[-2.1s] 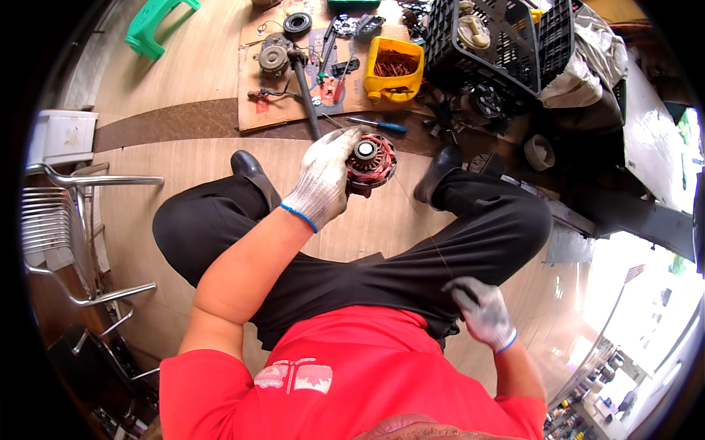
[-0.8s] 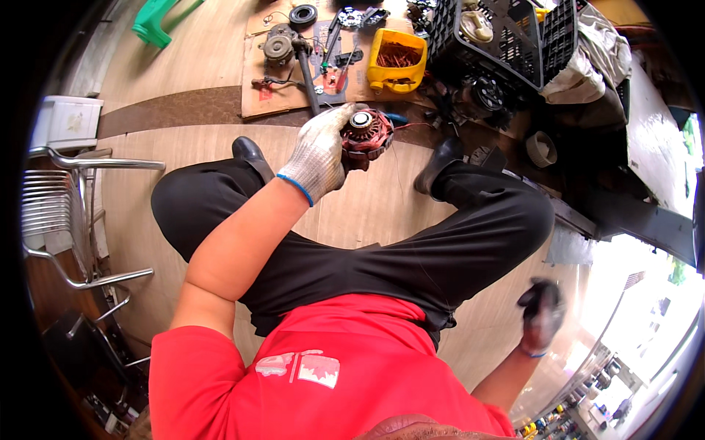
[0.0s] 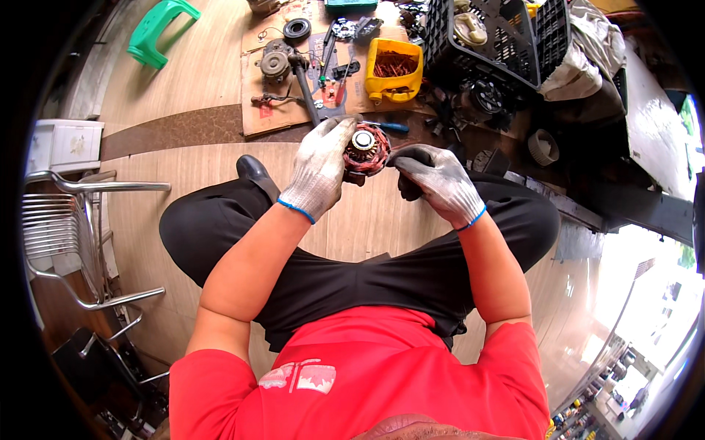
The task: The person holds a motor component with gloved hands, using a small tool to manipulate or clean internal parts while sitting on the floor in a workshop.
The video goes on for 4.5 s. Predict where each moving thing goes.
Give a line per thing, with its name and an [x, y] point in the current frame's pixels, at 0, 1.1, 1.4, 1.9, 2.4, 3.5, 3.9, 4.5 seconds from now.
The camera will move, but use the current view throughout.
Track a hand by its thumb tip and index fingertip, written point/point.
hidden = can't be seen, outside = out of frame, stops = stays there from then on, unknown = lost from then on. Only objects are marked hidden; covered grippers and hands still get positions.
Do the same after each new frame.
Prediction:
round motor with copper windings: [365, 150] [351, 148] [358, 154] [349, 148] [351, 140] [369, 155] [372, 163] [366, 149]
thin copper wire strand: [399, 148] [385, 134] [382, 140] [376, 149] [423, 228] [382, 223] [398, 173] [376, 204]
left hand: [351, 123]/[359, 120] [327, 120]/[345, 118] [336, 125]/[351, 123] [327, 121]/[346, 124] [334, 110]/[355, 119] [356, 130]/[364, 126] [361, 127]/[375, 130] [347, 115]/[359, 117]
right hand: [399, 164]/[391, 163] [395, 192]/[392, 160] [372, 178]/[365, 172] [386, 178]/[375, 182] [462, 314]/[462, 310] [500, 229]/[500, 207] [408, 172]/[396, 176] [390, 250]/[395, 244]

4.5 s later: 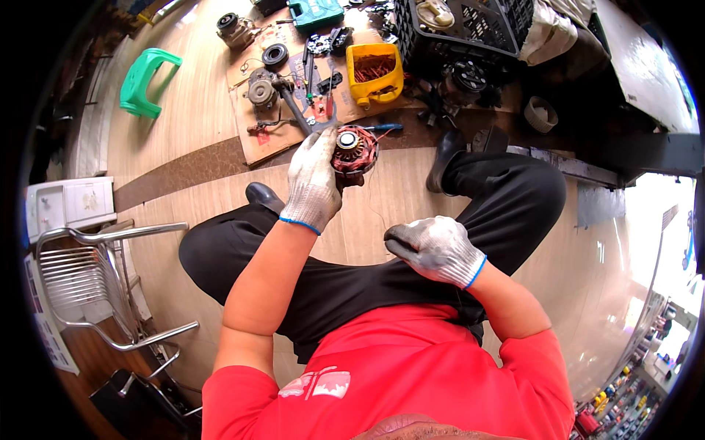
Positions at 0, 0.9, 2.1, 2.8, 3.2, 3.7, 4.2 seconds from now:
round motor with copper windings: [352, 153] [359, 157] [336, 143] [334, 145] [322, 151] [302, 140] [314, 145]
thin copper wire strand: [377, 203] hidden [430, 234] [442, 267] hidden hidden hidden
left hand: [326, 126]/[340, 125] [334, 129]/[350, 127] [315, 117]/[337, 125] [318, 121]/[339, 126] [310, 124]/[318, 123] [294, 116]/[308, 116] [309, 119]/[327, 116]
right hand: [394, 244]/[400, 239] [387, 194]/[388, 176] [497, 312]/[497, 310] [549, 340]/[550, 338] [402, 183]/[413, 182] [336, 179]/[340, 187] [369, 161]/[362, 153]

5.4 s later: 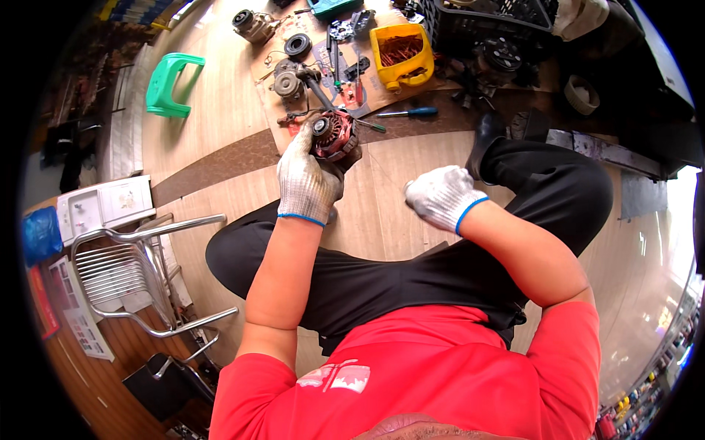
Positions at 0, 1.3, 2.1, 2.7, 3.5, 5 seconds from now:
round motor with copper windings: [334, 136] [348, 144] [337, 142] [318, 144] [341, 157] [365, 171]
thin copper wire strand: [383, 176] hidden [375, 154] [460, 227] [444, 267] [386, 219]
left hand: [304, 123]/[322, 116] [323, 126]/[340, 120] [313, 117]/[336, 118] [311, 116]/[326, 113] [328, 127]/[348, 128] [337, 159]/[351, 151]
right hand: [425, 201]/[427, 201] [386, 154]/[381, 162] [389, 166]/[396, 160] [549, 317]/[552, 318] [570, 338]/[574, 333] [409, 225]/[404, 219]

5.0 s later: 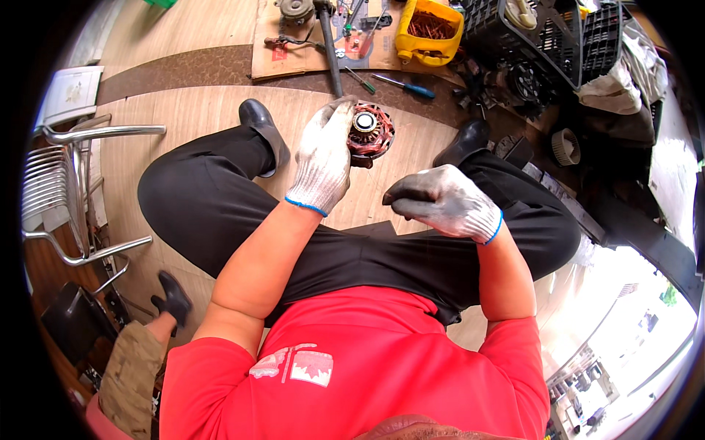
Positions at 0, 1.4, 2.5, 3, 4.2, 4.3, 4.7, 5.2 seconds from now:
round motor with copper windings: [369, 131] [353, 132] [379, 150] [364, 129] [343, 118] [337, 115] [343, 116] [388, 130]
thin copper wire strand: [377, 192] hidden [404, 243] hidden [393, 160] [396, 157] [436, 237] [436, 237]
left hand: [345, 106]/[360, 103] [325, 103]/[346, 105] [361, 117]/[380, 121] [341, 105]/[356, 102] [315, 95]/[327, 93] [309, 92]/[323, 90] [315, 96]/[331, 92] [354, 112]/[371, 106]
right hand: [402, 208]/[395, 199] [387, 159]/[386, 151] [532, 313]/[537, 303] [386, 158]/[383, 158] [430, 176]/[420, 169] [438, 169]/[427, 159] [407, 181]/[409, 142] [411, 124]/[399, 140]

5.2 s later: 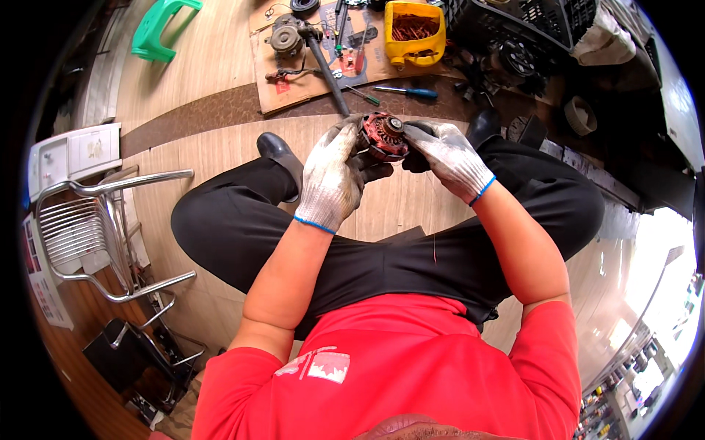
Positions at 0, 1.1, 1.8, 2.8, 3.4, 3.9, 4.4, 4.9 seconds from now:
round motor with copper windings: [383, 136] [373, 146] [362, 131] [354, 129] [342, 126] [342, 122] [341, 119] [345, 117]
thin copper wire strand: [433, 225] [433, 225] hidden [390, 188] [385, 174] [382, 198] [378, 225] [458, 210]
left hand: [346, 127]/[363, 118] [344, 121]/[369, 120] [336, 117]/[339, 105] [331, 120]/[339, 108] [311, 115]/[333, 107] [316, 115]/[318, 106] [316, 112]/[315, 108] [309, 110]/[330, 98]
right hand: [403, 126]/[398, 144] [398, 137]/[388, 149] [397, 192]/[394, 188] [434, 198]/[423, 195] [427, 206]/[428, 203] [492, 204]/[485, 193] [400, 318]/[399, 307] [515, 315]/[514, 309]

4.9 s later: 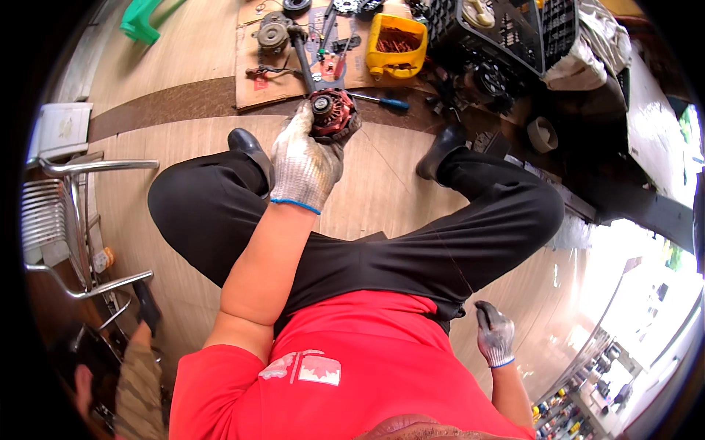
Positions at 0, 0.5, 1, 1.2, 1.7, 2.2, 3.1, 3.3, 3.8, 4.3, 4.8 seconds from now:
round motor with copper windings: [332, 115] [346, 124] [324, 119] [308, 117] [325, 125] [345, 130] [375, 149] [373, 148] [353, 139] [344, 122] [351, 123]
thin copper wire strand: [424, 214] [406, 228] [402, 224] [387, 229] hidden hidden [399, 165] [394, 172] [399, 164] [418, 205] [414, 234]
left hand: [299, 104]/[320, 95] [315, 109]/[336, 101] [293, 106]/[309, 94] [278, 105]/[296, 94] [299, 109]/[317, 102] [315, 113]/[332, 105] [361, 123]/[366, 120] [358, 122]/[363, 119] [327, 113]/[337, 111] [324, 107]/[326, 101] [331, 111]/[333, 102]
right hand: [481, 313]/[480, 307] [441, 387]/[438, 387] [506, 344]/[510, 344] [485, 374]/[486, 378] [550, 363]/[550, 372] [364, 168]/[371, 165] [408, 168]/[411, 163] [408, 177]/[412, 171] [423, 186]/[428, 187] [461, 262]/[456, 253] [467, 351]/[468, 352]

